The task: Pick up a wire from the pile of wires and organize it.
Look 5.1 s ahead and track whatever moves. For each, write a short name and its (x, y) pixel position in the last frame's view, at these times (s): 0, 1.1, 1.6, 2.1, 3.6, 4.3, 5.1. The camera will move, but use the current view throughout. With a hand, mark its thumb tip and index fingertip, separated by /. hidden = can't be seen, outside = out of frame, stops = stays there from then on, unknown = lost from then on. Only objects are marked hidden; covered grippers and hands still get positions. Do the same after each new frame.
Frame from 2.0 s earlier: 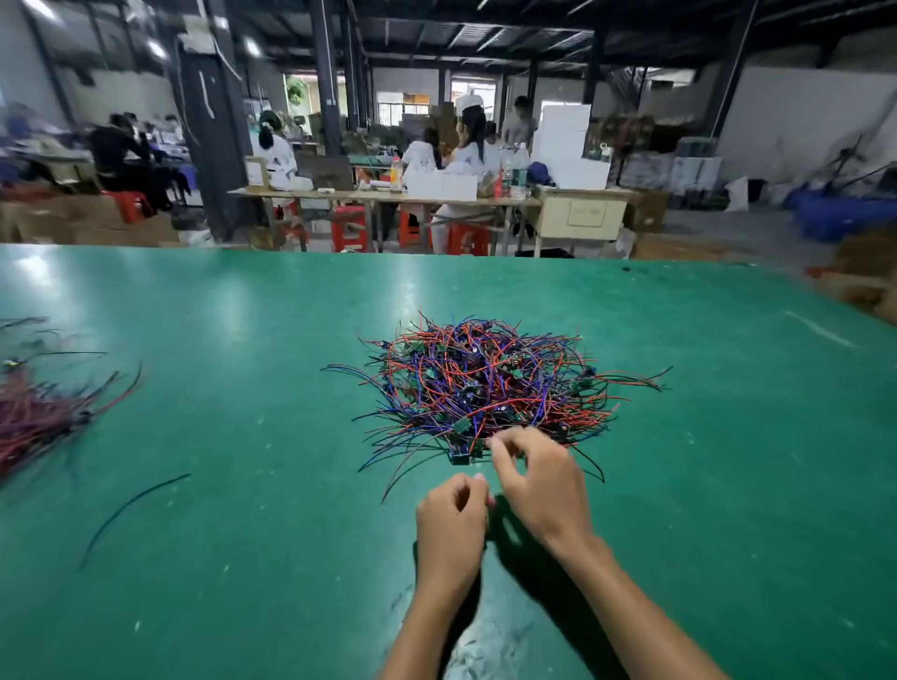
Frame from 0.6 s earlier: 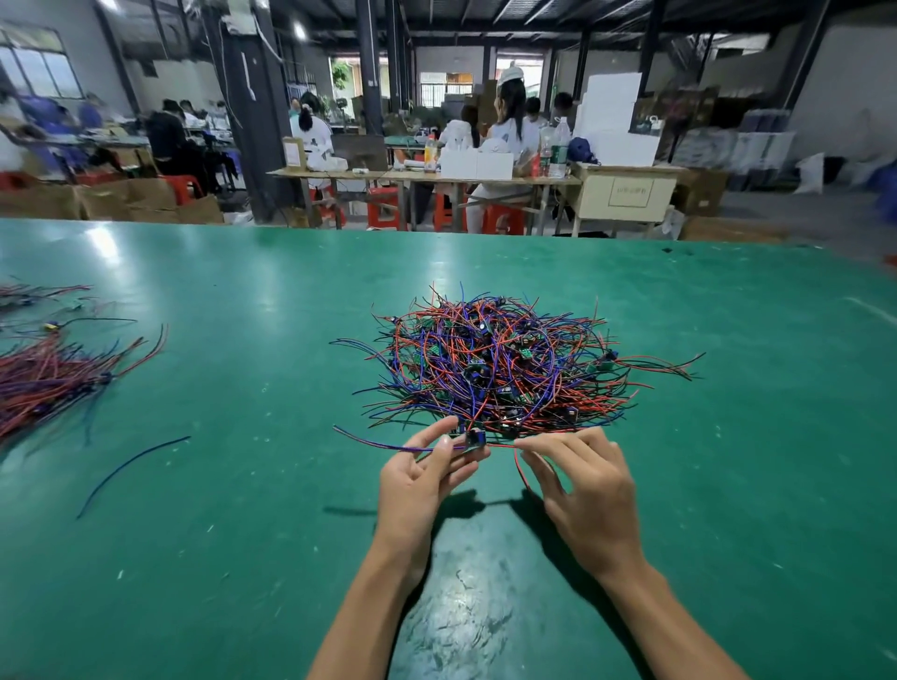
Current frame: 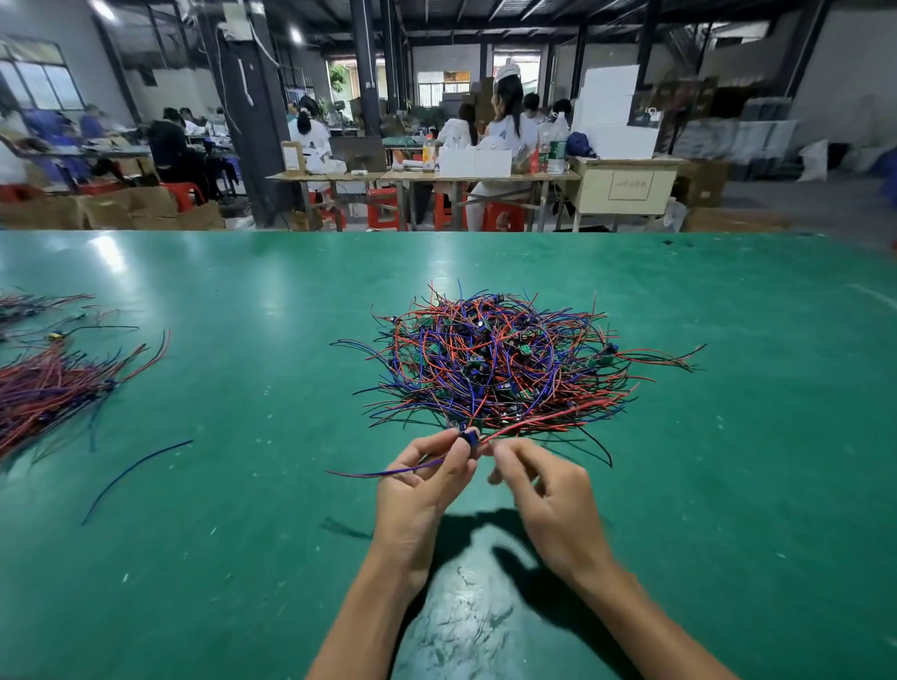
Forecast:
small black module with red and blue wires: (469, 439) (510, 486) (505, 501) (507, 507) (512, 466) (495, 487) (514, 523)
left hand: (467, 451)/(461, 437) (512, 473)/(523, 460) (515, 468)/(525, 483) (510, 480)/(525, 494) (475, 432)/(499, 441) (496, 459)/(516, 469) (519, 491)/(532, 511)
right hand: (493, 454)/(484, 466) (511, 450)/(498, 447) (507, 461)/(498, 465) (508, 438)/(490, 447) (508, 419)/(516, 451) (496, 447)/(474, 453) (572, 406)/(554, 413)

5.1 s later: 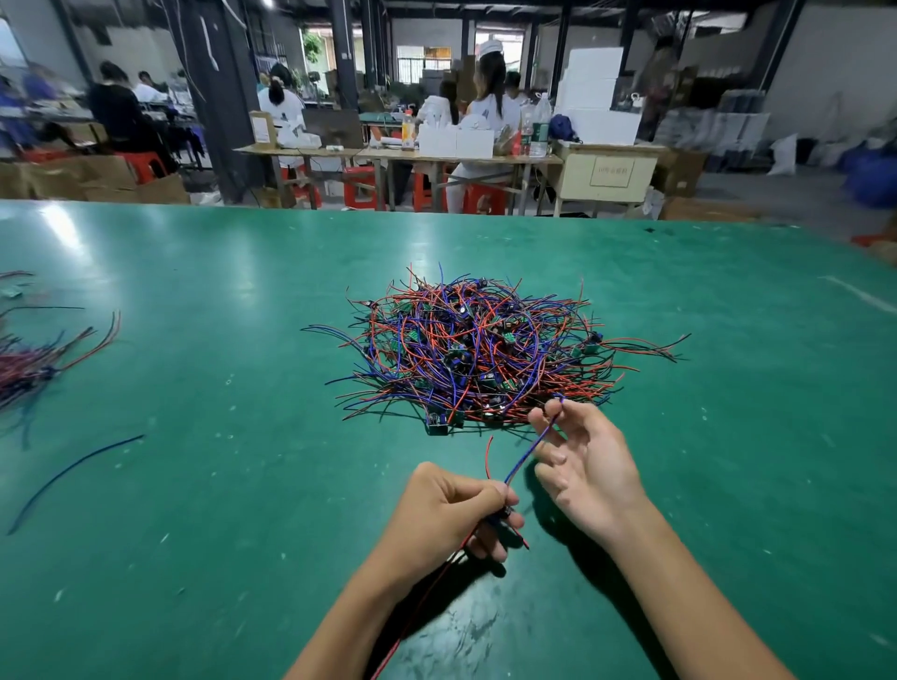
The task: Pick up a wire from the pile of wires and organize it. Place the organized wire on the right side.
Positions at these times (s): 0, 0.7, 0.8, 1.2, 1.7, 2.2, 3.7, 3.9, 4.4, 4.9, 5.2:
small black module with red and blue wires: (496, 519) (530, 441) (531, 439) (536, 430) (532, 433) (554, 427) (725, 414) stops
small black module with red and blue wires: hidden hidden hidden hidden hidden hidden (594, 362) (598, 366) (542, 355) (481, 404) (492, 413)
left hand: (504, 489)/(517, 510) (492, 471)/(503, 470) (494, 470)/(503, 470) (506, 474)/(521, 489) (509, 478)/(519, 493) (512, 480)/(512, 477) (424, 430)/(447, 419) (424, 430)/(449, 419) (519, 400)/(533, 388) (452, 401)/(456, 396) (461, 410)/(460, 402)
right hand: (559, 398)/(541, 406) (552, 392)/(533, 396) (553, 389)/(534, 396) (561, 384)/(556, 401) (563, 386)/(554, 400) (561, 387)/(536, 386) (601, 363)/(591, 340) (598, 361)/(593, 353) (551, 360)/(549, 341) (508, 421)/(510, 432) (521, 401)/(505, 407)

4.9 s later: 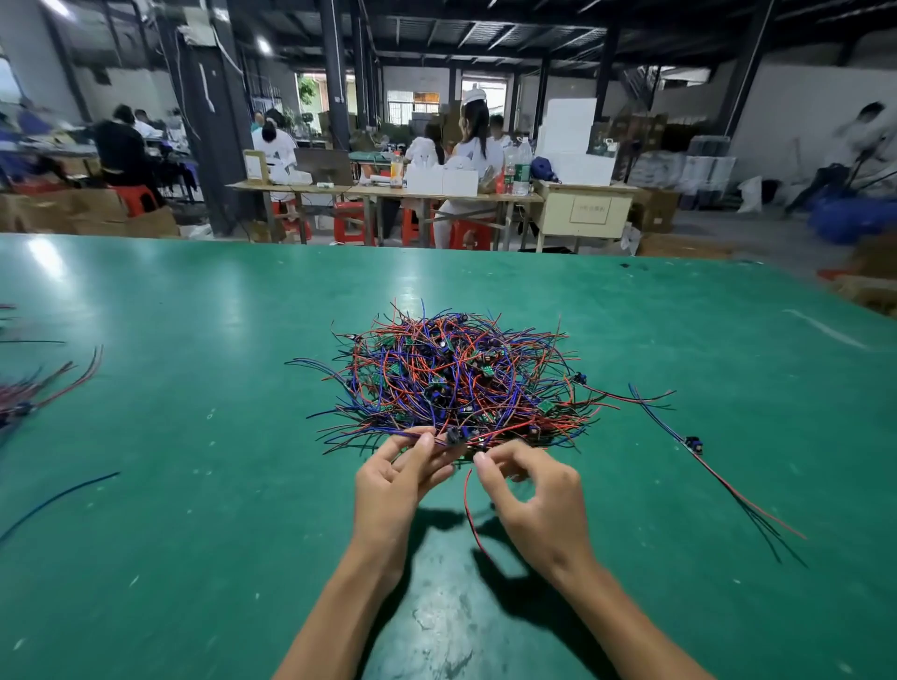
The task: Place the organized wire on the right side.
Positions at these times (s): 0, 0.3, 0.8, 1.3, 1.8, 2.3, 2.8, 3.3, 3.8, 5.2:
small black module with red and blue wires: (457, 437) (468, 446) (514, 426) (502, 454) (490, 500) (466, 503) (479, 532) (497, 562) (438, 465) (472, 460)
left hand: (429, 435)/(434, 430) (438, 444)/(437, 436) (375, 427)/(376, 412) (491, 507)/(506, 499) (488, 482)/(510, 495) (474, 480)/(489, 489) (495, 505)/(504, 514) (516, 540)/(527, 561) (434, 447)/(450, 440) (463, 465)/(451, 453)
right hand: (482, 455)/(485, 465) (495, 435)/(480, 440) (536, 418)/(529, 432) (517, 429)/(511, 447) (483, 449)/(473, 468) (477, 454)/(446, 464) (505, 453)/(484, 466) (572, 426)/(553, 432) (469, 465)/(473, 454) (503, 427)/(473, 431)

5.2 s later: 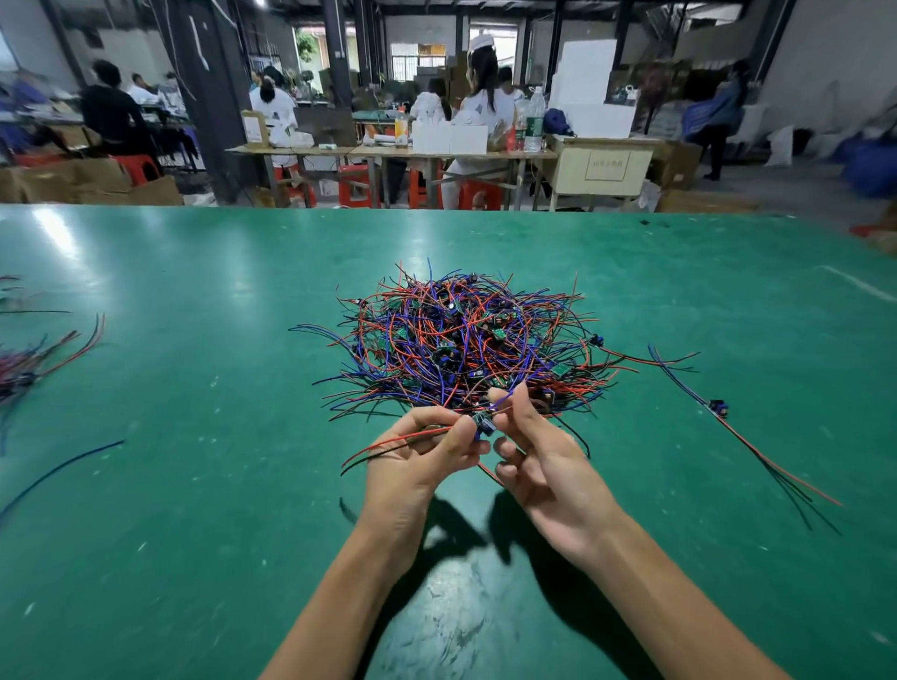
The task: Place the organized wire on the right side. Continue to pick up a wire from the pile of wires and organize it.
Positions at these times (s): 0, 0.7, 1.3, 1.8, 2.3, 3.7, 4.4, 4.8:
small black module with red and blue wires: (482, 425) (506, 480) (490, 481) (496, 497) (511, 536) (554, 433) (603, 427) (765, 400)
left hand: (473, 430)/(460, 418) (482, 428)/(510, 434) (495, 450)/(512, 445) (501, 460)/(517, 479) (530, 494)/(540, 511) (481, 431)/(483, 442) (481, 433)/(500, 483) (478, 432)/(499, 476)
right hand: (515, 390)/(483, 395) (492, 426)/(481, 438) (492, 418)/(461, 418) (506, 424)/(478, 434) (580, 393)/(564, 397) (582, 368)/(550, 372) (624, 361)/(592, 377) (701, 314)/(692, 341)

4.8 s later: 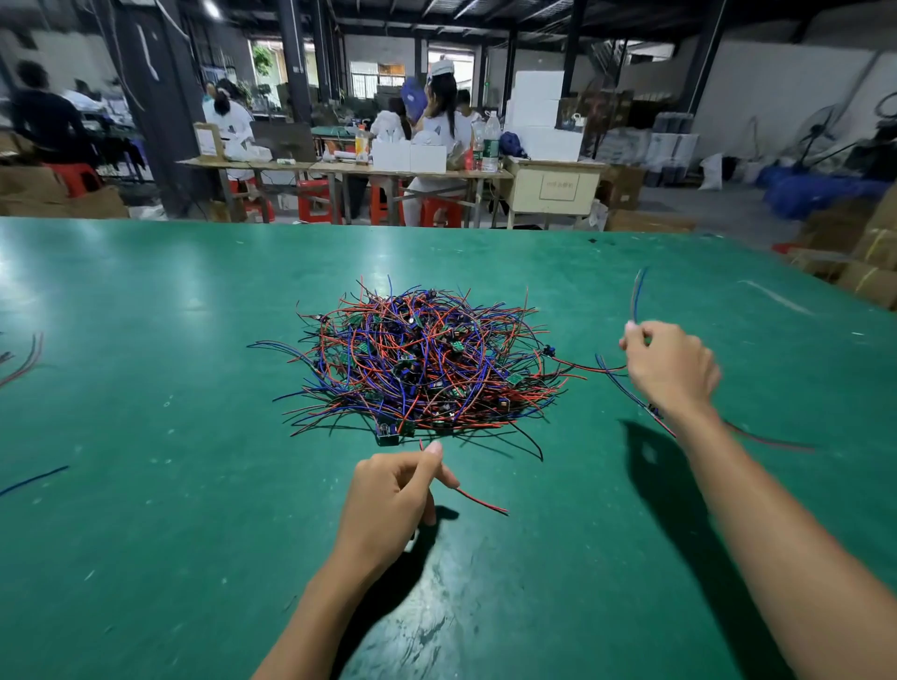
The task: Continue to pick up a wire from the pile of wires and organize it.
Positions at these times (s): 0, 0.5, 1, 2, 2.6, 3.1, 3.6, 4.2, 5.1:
small black module with red and blue wires: (673, 397) (693, 434) (687, 444) stops
small black module with red and blue wires: (548, 351) (548, 351) (555, 360) (396, 406) (418, 470) (430, 480) (458, 466) (456, 466) (453, 484)
left hand: (437, 440)/(457, 481) (435, 443)/(453, 484) (425, 435)/(447, 476) (393, 405)/(419, 405) (448, 463)/(461, 467) (463, 472)/(468, 485) (459, 468)/(466, 471) (462, 461)/(464, 462) (454, 461)/(464, 469)
right hand: (635, 325)/(629, 349) (631, 387)/(654, 371) (572, 370)/(581, 375) (417, 456)/(412, 442) (433, 438)/(424, 438) (434, 440)/(423, 455) (461, 426)/(445, 422) (470, 433)/(461, 421) (456, 432)/(447, 406)

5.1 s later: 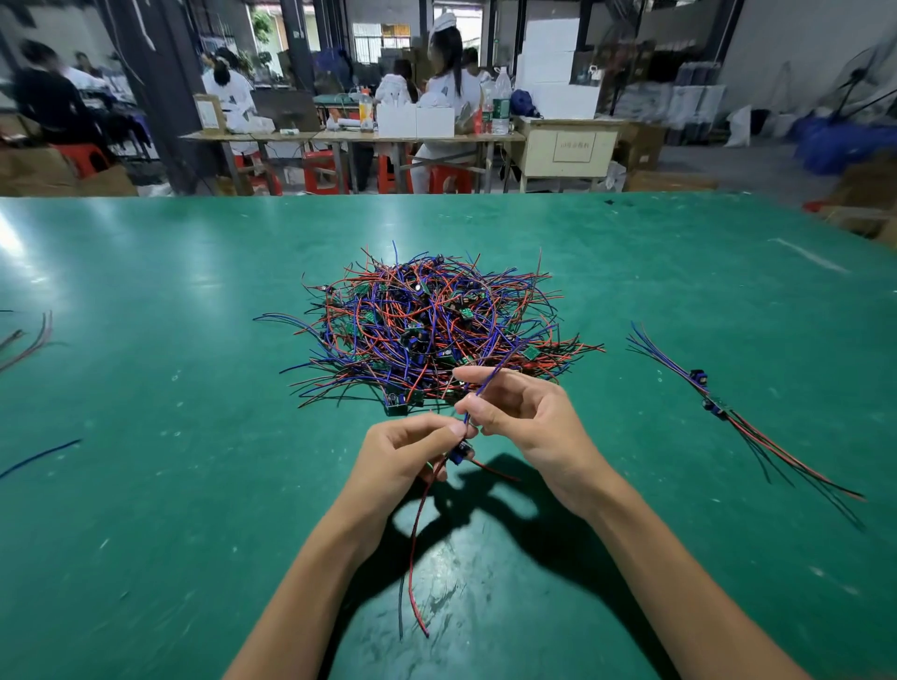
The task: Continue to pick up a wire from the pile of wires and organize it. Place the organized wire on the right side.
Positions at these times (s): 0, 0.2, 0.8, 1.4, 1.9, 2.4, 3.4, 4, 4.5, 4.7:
small black module with red and blue wires: (460, 451) (457, 459) (456, 469) (456, 496) (438, 430) (408, 406) (470, 384) (490, 387) (456, 448) (447, 453)
left hand: (463, 430)/(474, 437) (465, 426)/(477, 435) (471, 438)/(467, 463) (490, 473)/(469, 492) (437, 405)/(456, 399) (397, 383)/(397, 389) (401, 381)/(395, 390) (331, 388)/(369, 398) (460, 429)/(476, 427) (456, 429)/(472, 427)
right hand: (465, 399)/(456, 374) (464, 407)/(454, 380) (476, 398)/(455, 419) (525, 385)/(525, 400) (459, 412)/(458, 403) (426, 436)/(430, 415) (490, 373)/(490, 389) (494, 376)/(505, 382) (457, 416)/(467, 424) (457, 407)/(459, 420)

